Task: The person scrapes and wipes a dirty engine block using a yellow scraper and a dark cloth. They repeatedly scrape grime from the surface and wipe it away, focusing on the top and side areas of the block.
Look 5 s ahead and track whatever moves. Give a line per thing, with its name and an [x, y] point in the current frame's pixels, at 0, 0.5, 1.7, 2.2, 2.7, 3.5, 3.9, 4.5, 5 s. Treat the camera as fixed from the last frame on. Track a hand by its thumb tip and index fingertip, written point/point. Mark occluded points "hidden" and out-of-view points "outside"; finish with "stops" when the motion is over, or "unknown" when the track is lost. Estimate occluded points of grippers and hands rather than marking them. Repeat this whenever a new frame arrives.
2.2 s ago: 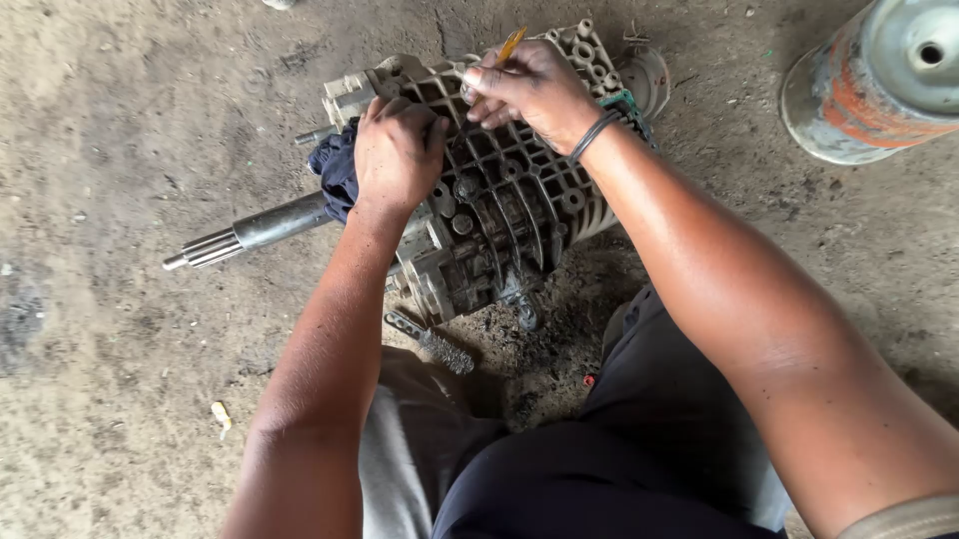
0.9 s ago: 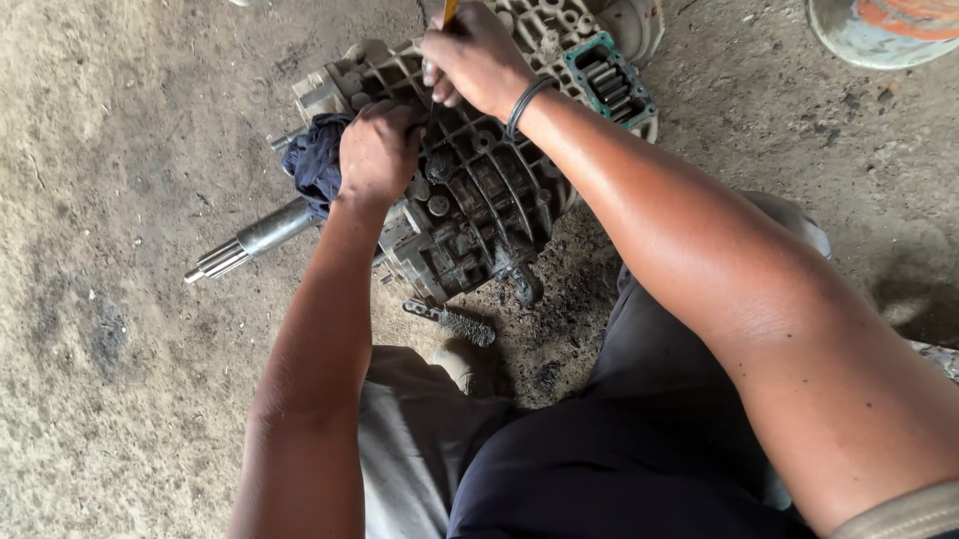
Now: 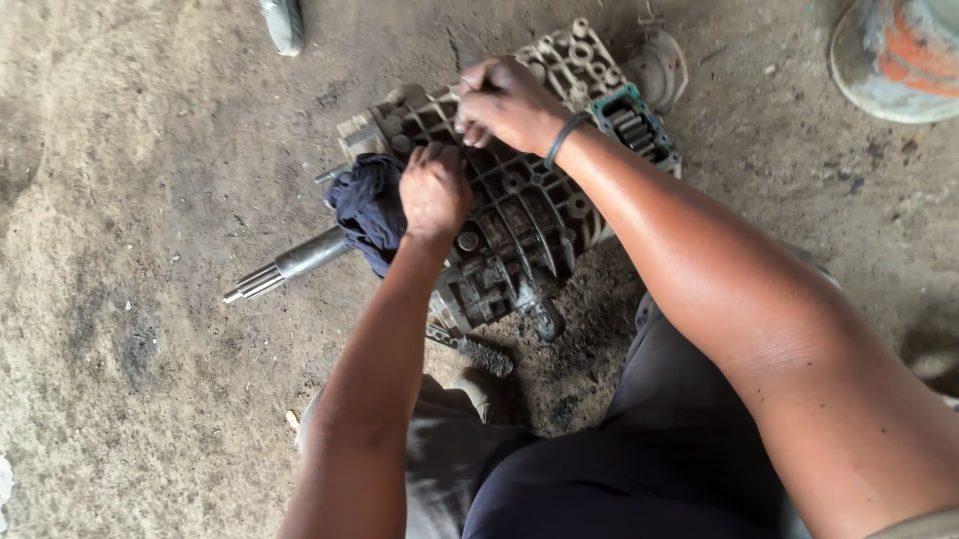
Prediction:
yellow metal scraper blade: [474, 102] [459, 107] [487, 85] [530, 84] [494, 83] [511, 150] [504, 144] [555, 88] [567, 92]
left hand: [460, 163]/[456, 162] [465, 164]/[460, 159] [484, 167]/[478, 161] [497, 165]/[497, 151] [463, 194]/[456, 192] [420, 176]/[412, 169] [404, 177]/[407, 161] [353, 238]/[346, 232] [374, 196]/[347, 150]
right hand: [465, 101]/[474, 119] [442, 114]/[466, 138] [471, 73]/[484, 67] [525, 65]/[529, 66] [494, 43]/[493, 53] [496, 157]/[503, 151] [496, 153]/[501, 147] [537, 102]/[555, 100] [552, 103]/[565, 103]

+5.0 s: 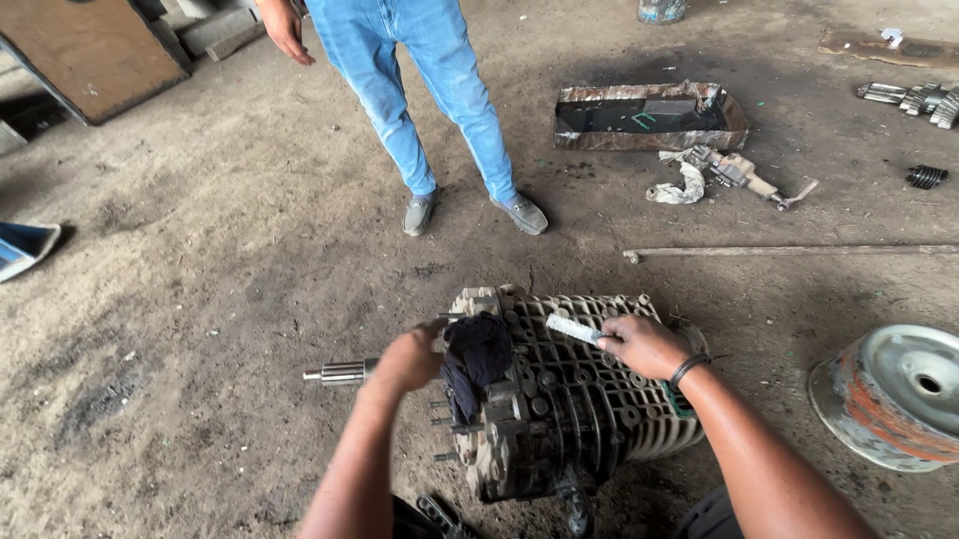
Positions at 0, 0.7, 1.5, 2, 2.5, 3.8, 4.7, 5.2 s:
yellow metal scraper blade: [611, 343] [611, 344] [629, 356] [602, 378] [572, 390] [583, 394] [594, 379] [590, 378]
dark blue cloth: [477, 356] [489, 357] [492, 329] [497, 326] [486, 329] stops
left hand: [450, 350]/[447, 312] [481, 346]/[480, 344] [486, 337]/[478, 311] [505, 345]/[496, 315] [497, 354]/[470, 313] [494, 356]/[466, 317] [492, 346]/[460, 318] [493, 346]/[461, 319]
right hand: [601, 345]/[606, 349] [599, 348]/[602, 345] [620, 361]/[607, 344] [597, 373]/[578, 356] [572, 393]/[566, 378] [569, 386]/[566, 363] [595, 373]/[591, 361] [585, 368]/[588, 358]

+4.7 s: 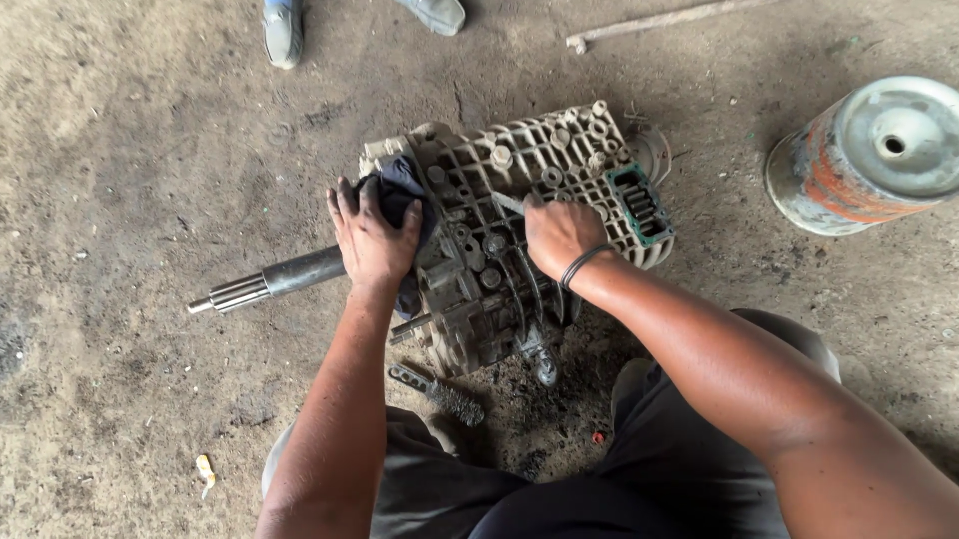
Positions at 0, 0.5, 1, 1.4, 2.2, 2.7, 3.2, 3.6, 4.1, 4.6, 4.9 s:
yellow metal scraper blade: [548, 219] [543, 217] [538, 209] [542, 229] [550, 205] [554, 203] [555, 197] [552, 201] [562, 210] [549, 210] [551, 204]
left hand: [417, 206]/[364, 176] [418, 206]/[366, 177] [408, 206]/[363, 179] [456, 210]/[442, 198] [393, 182]/[336, 165] [402, 188]/[338, 172] stops
right hand: [548, 212]/[542, 195] [536, 207]/[539, 190] [538, 207]/[521, 200] [520, 227]/[524, 233] [551, 206]/[532, 204] [550, 198]/[543, 197] [549, 201]/[550, 214] [550, 194]/[544, 194] [544, 200]/[538, 197] [540, 198]/[546, 206] [548, 197]/[545, 194]

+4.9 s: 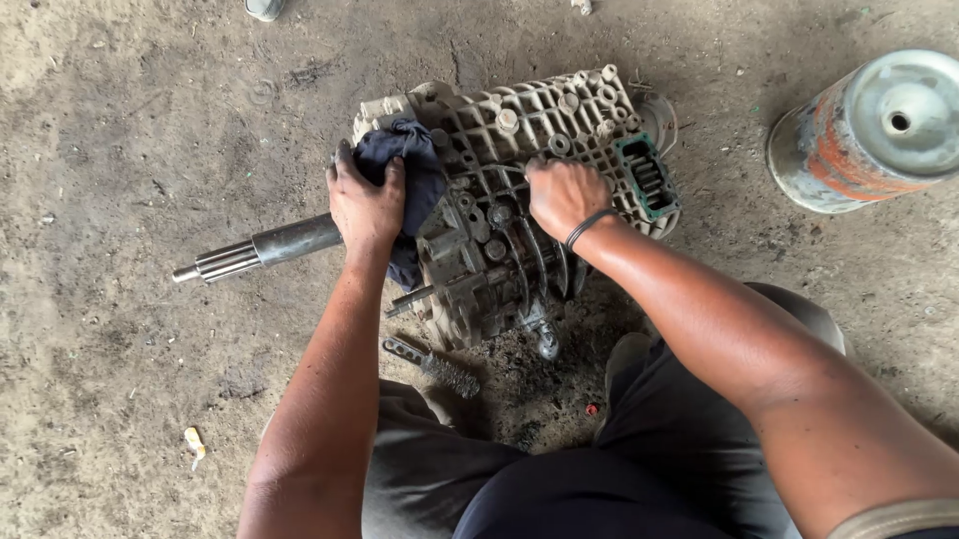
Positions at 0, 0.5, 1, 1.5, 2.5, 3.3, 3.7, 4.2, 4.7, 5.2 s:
yellow metal scraper blade: [557, 178] [549, 177] [573, 177] [567, 175] [567, 169] [533, 187] [578, 185] [565, 190] [538, 155] [568, 195]
left hand: [397, 164]/[335, 145] [393, 167]/[336, 146] [388, 163]/[333, 143] [390, 164]/[336, 144] [388, 168]/[334, 146] [459, 176]/[461, 189] [339, 159]/[298, 137] [414, 171]/[349, 142] [405, 170]/[347, 146] [379, 150]/[341, 150]
right hand: [555, 171]/[551, 168] [540, 171]/[545, 193] [546, 180]/[556, 193] [554, 170]/[556, 183] [541, 176]/[551, 191] [504, 187]/[522, 206] [561, 182]/[552, 186] [527, 193]/[521, 195] [520, 144]/[523, 151] [532, 192]/[544, 200]

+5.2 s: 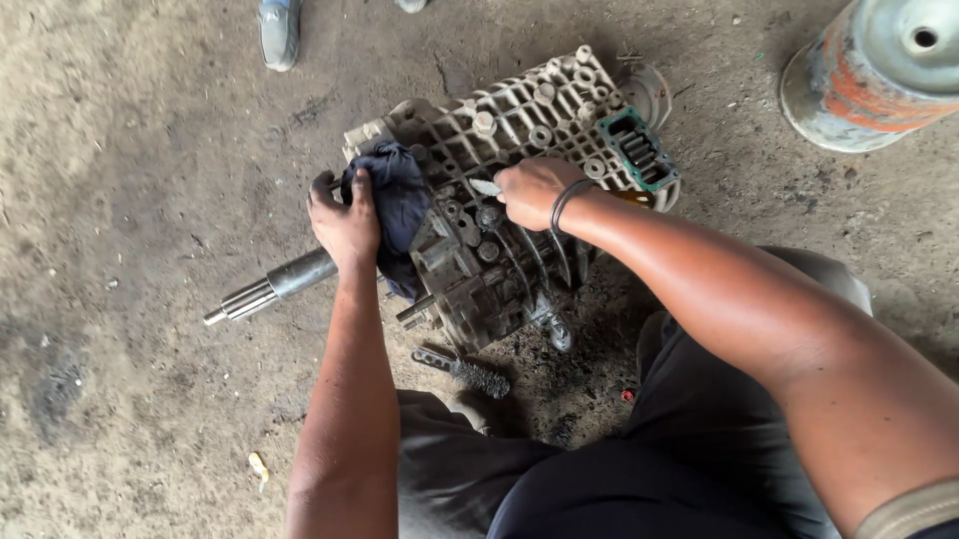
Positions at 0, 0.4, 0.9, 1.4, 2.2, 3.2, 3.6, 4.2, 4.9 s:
yellow metal scraper blade: [548, 193] [534, 166] [556, 172] [529, 158] [506, 129] [495, 119] [505, 125] [515, 133] [545, 132]
left hand: [361, 171]/[328, 175] [367, 165]/[338, 167] [374, 166]/[337, 163] [461, 189]/[458, 179] [457, 196]/[466, 169] [459, 215]/[468, 164] [366, 155]/[342, 121] [376, 182]/[324, 171] [378, 182]/[324, 172]
right hand: [512, 195]/[525, 200] [520, 154]/[520, 169] [556, 171]/[528, 156] [517, 154]/[506, 156] [485, 144]/[488, 143] [476, 143]/[486, 143] [485, 159]/[486, 157] [501, 146]/[497, 146] [513, 152]/[509, 152]

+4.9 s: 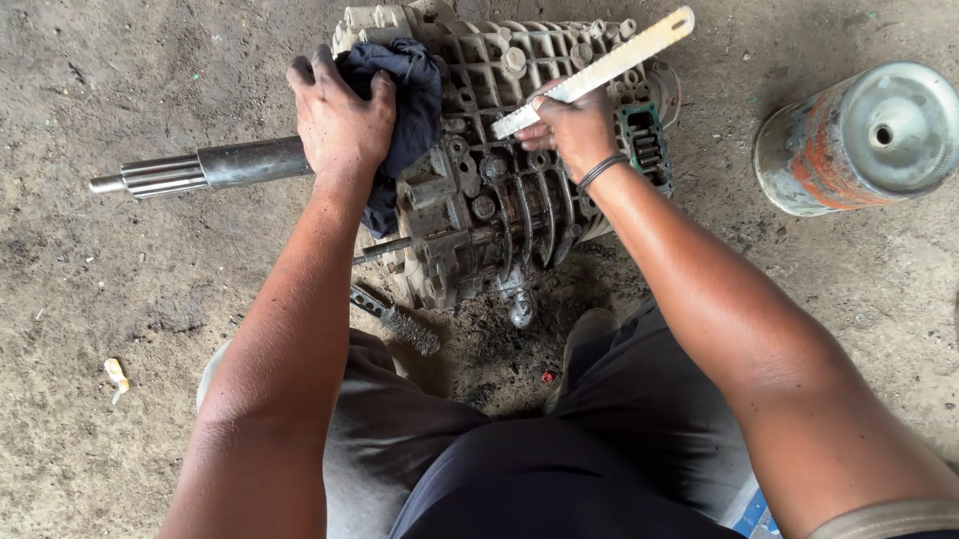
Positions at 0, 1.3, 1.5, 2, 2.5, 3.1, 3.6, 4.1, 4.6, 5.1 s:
yellow metal scraper blade: [581, 84] [562, 28] [590, 9] [553, 49] [522, 130] [537, 81] [500, 146] [504, 133] [497, 115] [496, 142]
dark blue cloth: [399, 108] [406, 101] [406, 101] [406, 101] [391, 99] [401, 88] [395, 71] [395, 71] [388, 77] [384, 65]
left hand: [378, 81]/[308, 47] [471, 85]/[468, 107] [379, 62]/[400, 70] [358, 70]/[281, 29] [384, 90]/[311, 38] [383, 68]/[337, 16] [501, 139]/[504, 81] [441, 86]/[434, 72] [384, 95]/[316, 27] [387, 89]/[311, 38]
right hand: [541, 96]/[536, 94] [555, 26]/[539, 18] outside [510, 68]/[504, 64] [494, 111]/[490, 109] [496, 95]/[490, 86] [489, 110]/[485, 110] [491, 104]/[483, 98] [485, 108]/[474, 102] [505, 114]/[479, 98]

